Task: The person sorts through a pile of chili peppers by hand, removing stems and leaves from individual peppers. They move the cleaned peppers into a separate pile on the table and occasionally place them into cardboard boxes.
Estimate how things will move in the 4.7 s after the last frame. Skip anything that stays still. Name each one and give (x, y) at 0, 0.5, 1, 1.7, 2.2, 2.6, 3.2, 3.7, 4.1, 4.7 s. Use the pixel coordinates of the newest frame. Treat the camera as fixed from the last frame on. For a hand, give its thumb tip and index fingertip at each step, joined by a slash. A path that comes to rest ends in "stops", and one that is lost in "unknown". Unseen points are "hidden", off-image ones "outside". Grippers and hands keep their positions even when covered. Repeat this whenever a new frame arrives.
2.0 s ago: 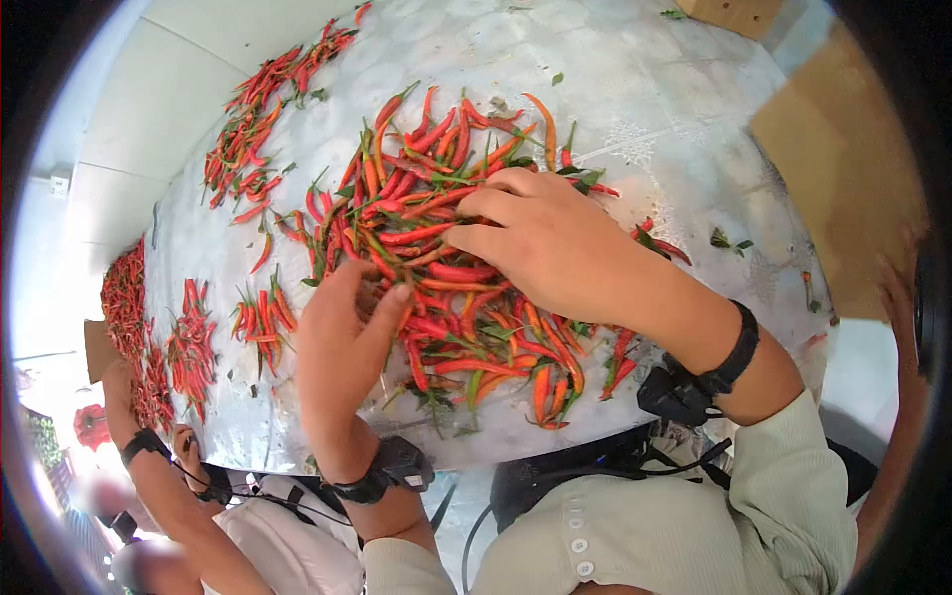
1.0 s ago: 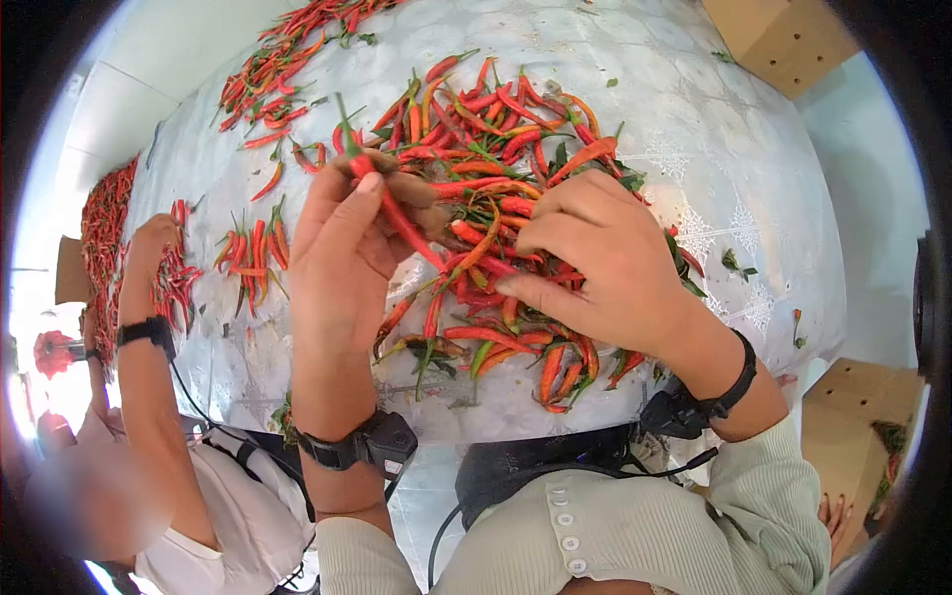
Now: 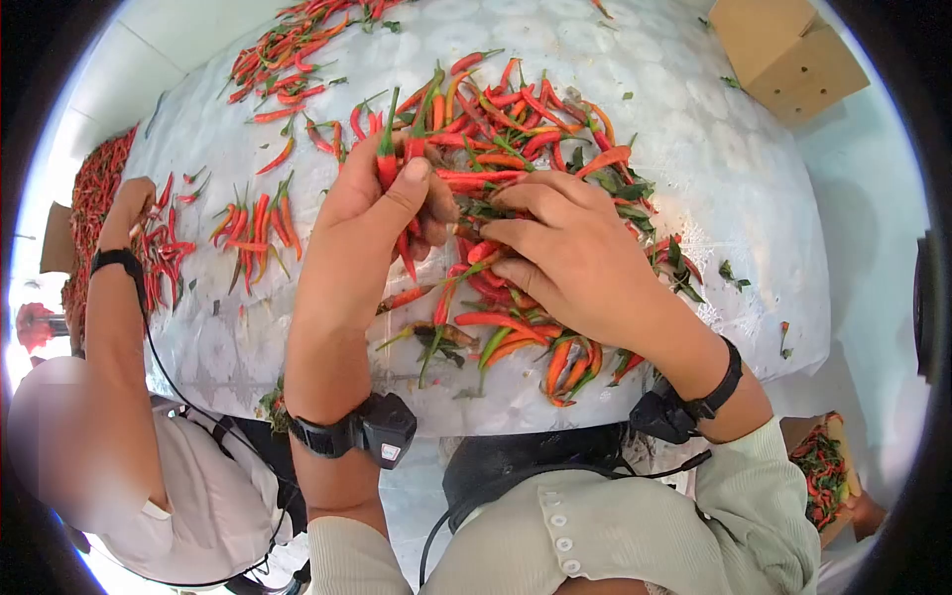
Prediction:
small bunch of red chili peppers: (399, 176) (430, 184) (485, 217) (401, 167) (374, 165) (225, 216) (249, 236) stops
green chili pepper: (494, 341) (494, 341) (494, 341) (494, 341) (494, 341) (494, 341) (514, 280) (528, 237) (533, 251) (811, 90)
left hand: (424, 164)/(430, 145) (483, 192)/(469, 174) (519, 239)/(517, 197) (445, 172)/(439, 164) (420, 168)/(411, 168) (249, 201)/(215, 210) (536, 355)/(546, 301) (545, 269)/(532, 239) (547, 268)/(553, 228) (531, 249)/(531, 171)
right hand: (507, 269)/(507, 237) (596, 185)/(595, 153) (545, 239)/(556, 193) (531, 210)/(540, 181) (495, 306)/(497, 276) (569, 243)/(562, 222) (623, 173)/(636, 155) (632, 176)/(635, 157) (569, 251)/(586, 220) (795, 96)/(808, 83)

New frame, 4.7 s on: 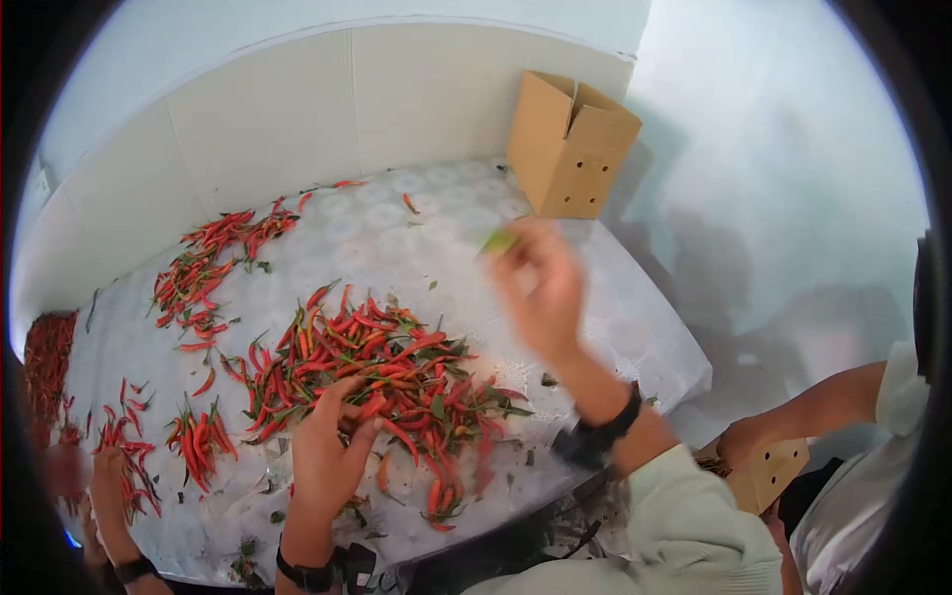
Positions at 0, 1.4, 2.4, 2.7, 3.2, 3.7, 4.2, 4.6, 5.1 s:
loose heap of red chili peppers: (216, 256) (216, 256) (216, 256) (231, 248) (265, 221) (273, 240) (279, 229) (311, 249) (311, 249)
left hand: (371, 427)/(355, 381) (312, 394)/(295, 373) (163, 255)/(146, 264) (210, 253)/(203, 254) (234, 208)/(225, 209) (215, 231)/(193, 231) (256, 231)/(262, 222) (257, 210)/(251, 203) (256, 208)/(245, 210)
right hand: (488, 255)/(498, 235) (477, 124)/(484, 91) (515, 338)/(518, 308) (508, 334)/(514, 310) (510, 335)/(517, 312) (515, 343)/(519, 316) (514, 338)/(517, 313) (404, 248)/(400, 218) (322, 191)/(341, 177)

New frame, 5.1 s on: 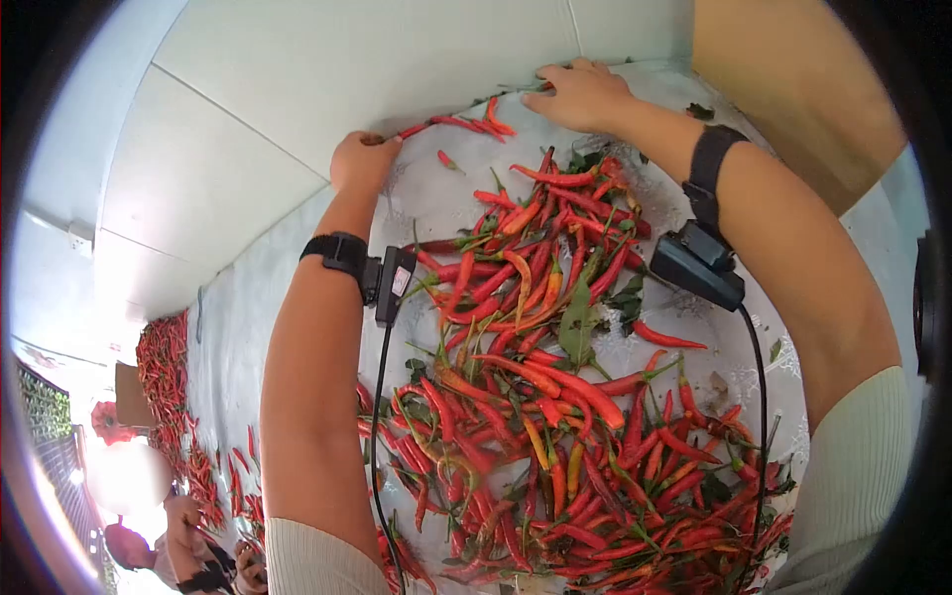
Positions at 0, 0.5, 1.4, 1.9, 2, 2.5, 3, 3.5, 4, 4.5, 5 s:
loose heap of red chili peppers: (538, 245) (538, 245) (542, 263) (571, 398) (566, 434) (602, 375) (602, 375) hidden hidden hidden hidden
left hand: (395, 140)/(376, 145) (406, 139)/(385, 132) (502, 193)/(491, 183) (553, 440)/(540, 368) (529, 505)/(516, 425) outside/(397, 581) outside outside outside/(674, 581) outside outside
right hand: (521, 99)/(545, 71) (469, 148)/(458, 131) (515, 172)/(507, 164) (620, 365)/(596, 330) (622, 428)/(592, 373) (774, 552)/(817, 475) outside/(718, 583) (749, 594)/(796, 536) (712, 508)/(724, 453) (745, 425)/(773, 349) (612, 387)/(617, 335)

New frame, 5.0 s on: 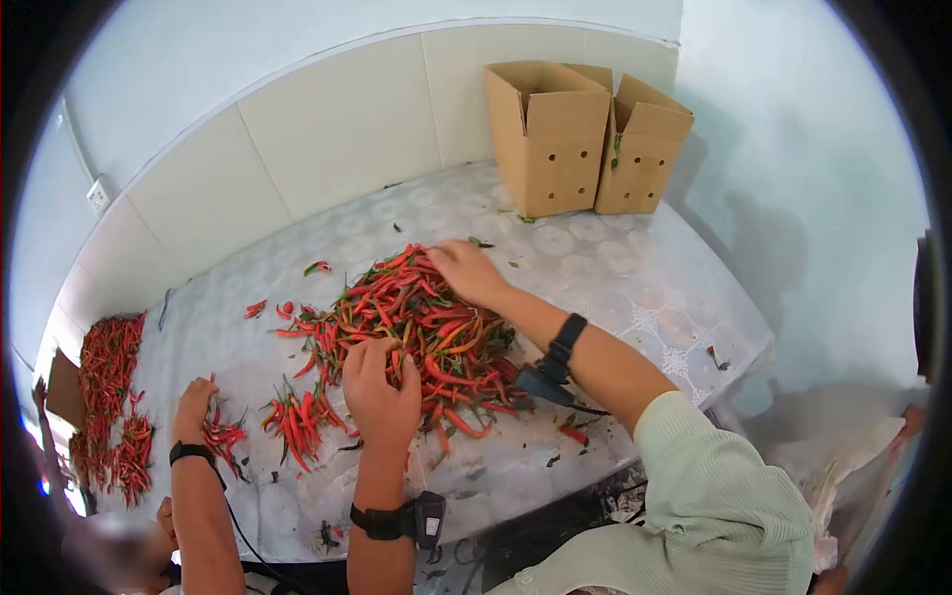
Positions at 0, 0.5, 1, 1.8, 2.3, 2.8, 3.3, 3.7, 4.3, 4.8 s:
narrower cardboard box with holes: (643, 149) (643, 149) (637, 145) (622, 173) stops
left hand: (403, 360)/(392, 344) (410, 361)/(399, 340) (391, 363)/(379, 348) (369, 357)/(346, 341) (432, 385)/(416, 366) (393, 369)/(396, 346) (448, 384)/(438, 358) (435, 378)/(424, 359) (447, 372)/(443, 351) (382, 356)/(374, 343)
right hand: (429, 255)/(435, 252) (628, 188)/(663, 185) (673, 151)/(649, 146) (592, 211)/(590, 201) (461, 329)/(442, 300) (482, 332)/(473, 314) (475, 369)/(477, 368) (506, 334)/(530, 274) (645, 305)/(657, 274) (491, 337)/(483, 326)

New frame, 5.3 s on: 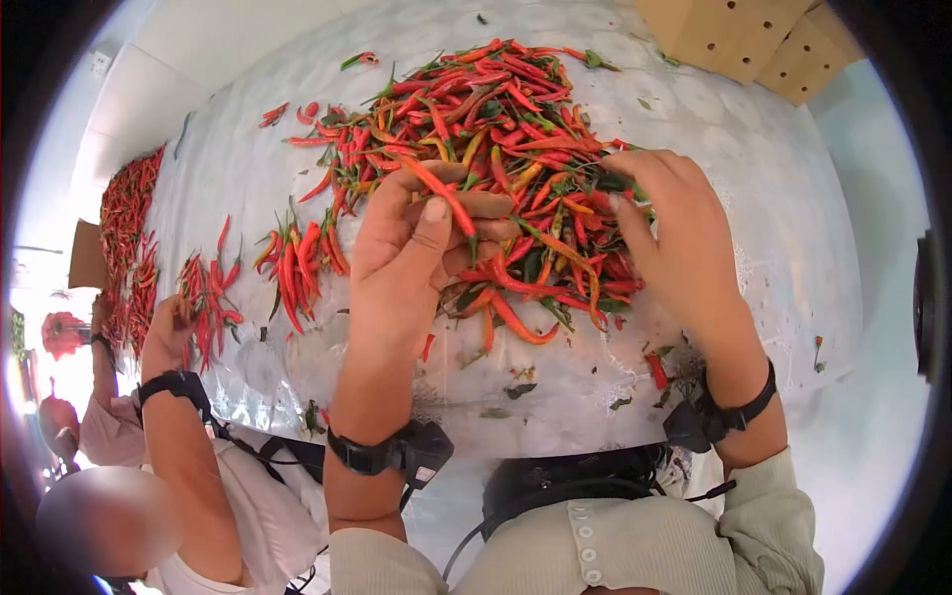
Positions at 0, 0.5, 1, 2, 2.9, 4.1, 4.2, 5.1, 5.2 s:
bunch of orange and red chili peppers: (440, 193) (429, 202) (459, 229) (486, 225) (414, 234) (416, 220) (403, 217) (516, 273) (515, 264)
left hand: (437, 199)/(451, 168) (452, 222)/(445, 184) (499, 235)/(501, 221) (500, 237)/(506, 210) (379, 180)/(418, 213) (460, 214)/(449, 208) (449, 210)/(439, 201) (538, 283)/(519, 247) (535, 269)/(518, 231)
right hand: (617, 200)/(616, 173) (556, 284)/(561, 258) (624, 202)/(604, 188) (601, 222)/(598, 196) (663, 211)/(655, 194) (637, 263)/(624, 235) (670, 238)/(659, 212) (612, 201)/(600, 180) (592, 181)/(576, 157)

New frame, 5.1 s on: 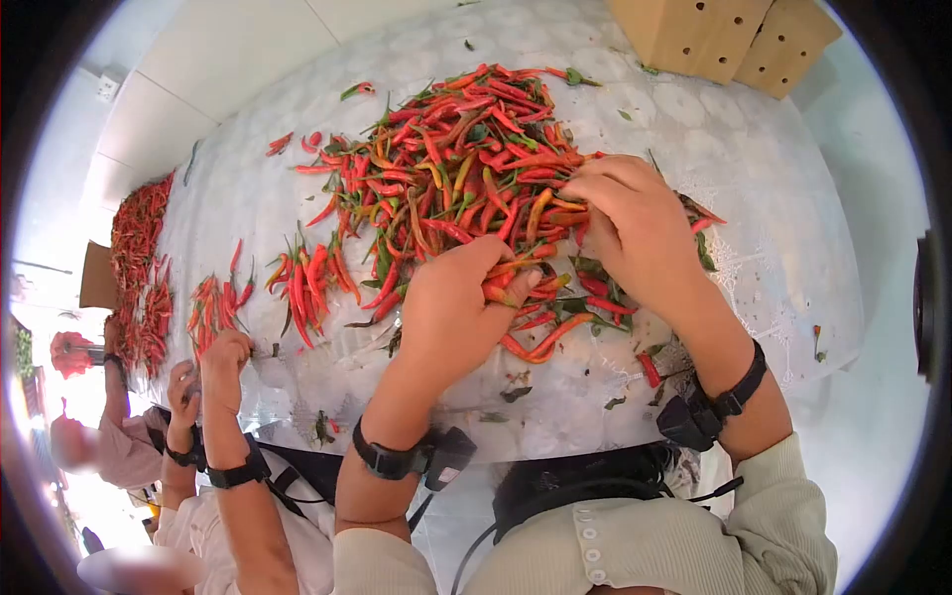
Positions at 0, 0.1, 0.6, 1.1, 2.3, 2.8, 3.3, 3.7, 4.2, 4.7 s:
bunch of orange and red chili peppers: (506, 283) (505, 274) (508, 299) (446, 243) (480, 315) (452, 296) (479, 306) (439, 266) (508, 297) (458, 274)
left hand: (526, 290)/(508, 259) (523, 278)/(507, 244) (537, 308)/(519, 280) (483, 232)/(472, 236) (486, 337)/(491, 300) (489, 313)/(472, 288) (510, 324)/(489, 296) (480, 261)/(480, 252) (531, 335)/(517, 289) (502, 295)/(485, 273)
right hand: (591, 209)/(577, 191) (570, 192)/(552, 171) (624, 213)/(629, 207) (594, 254)/(582, 230) (555, 299)/(547, 279) (581, 258)/(586, 245) (585, 274)/(585, 251) (557, 351)/(551, 338) (548, 306)/(539, 282) (568, 349)/(554, 314)

